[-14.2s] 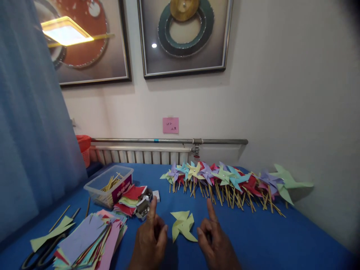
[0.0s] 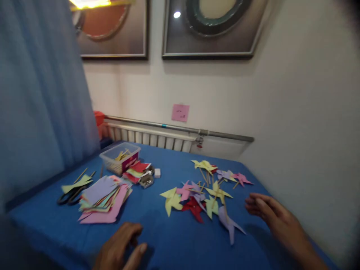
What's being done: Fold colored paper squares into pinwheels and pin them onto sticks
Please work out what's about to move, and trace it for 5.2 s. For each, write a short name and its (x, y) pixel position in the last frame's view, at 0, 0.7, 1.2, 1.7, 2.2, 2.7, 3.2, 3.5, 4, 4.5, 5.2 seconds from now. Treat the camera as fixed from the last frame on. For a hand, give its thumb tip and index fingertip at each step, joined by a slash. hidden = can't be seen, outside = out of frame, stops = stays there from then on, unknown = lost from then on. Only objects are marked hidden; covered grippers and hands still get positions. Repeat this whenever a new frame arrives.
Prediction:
small bunch of yellow, red, purple and pink pinwheels: (220, 173) (219, 172) (227, 174) (219, 142) outside hidden hidden hidden hidden hidden hidden
bunch of pink, purple, red and green pinwheels: (201, 204) (201, 204) (201, 204) (201, 204) (201, 204) (201, 204) (201, 204) (201, 204) (207, 202) (204, 183) outside
left hand: (140, 251)/(138, 234) (214, 165)/(209, 165) (231, 167)/(227, 171) (222, 134)/(218, 137) outside/(22, 263) unknown
right hand: (252, 197)/(245, 197) (231, 167)/(233, 170) (235, 164)/(230, 167) (225, 133)/(221, 132) outside/(36, 232) outside unknown

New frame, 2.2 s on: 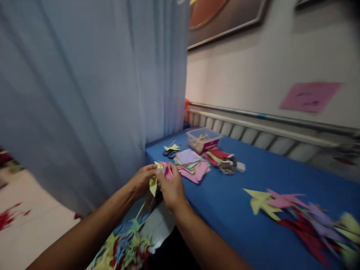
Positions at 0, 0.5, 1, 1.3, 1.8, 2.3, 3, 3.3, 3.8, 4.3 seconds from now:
bunch of pink, purple, red and green pinwheels: (309, 225) (309, 225) (309, 225) (309, 225) (334, 246) (342, 216) (125, 203) (105, 232) hidden hidden
left hand: (162, 174)/(163, 172) (104, 214)/(101, 220) (174, 200)/(173, 193) (267, 222)/(259, 189) (326, 238)/(326, 213) outside/(355, 210) (120, 201)/(124, 197) (95, 231)/(98, 225) (108, 246)/(107, 244) unknown
right hand: (158, 170)/(165, 162) (128, 202)/(134, 198) unknown

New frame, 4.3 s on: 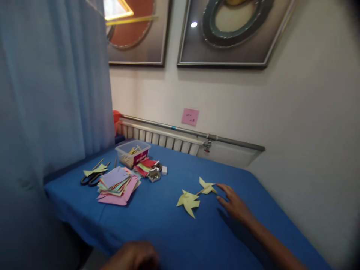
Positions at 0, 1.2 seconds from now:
yellow-green pinwheel head without a stick: (188, 202) (55, 253)
yellow pinwheel on a stick: (207, 187) (181, 198)
right hand: (217, 195)/(213, 186) (179, 197)/(179, 200)

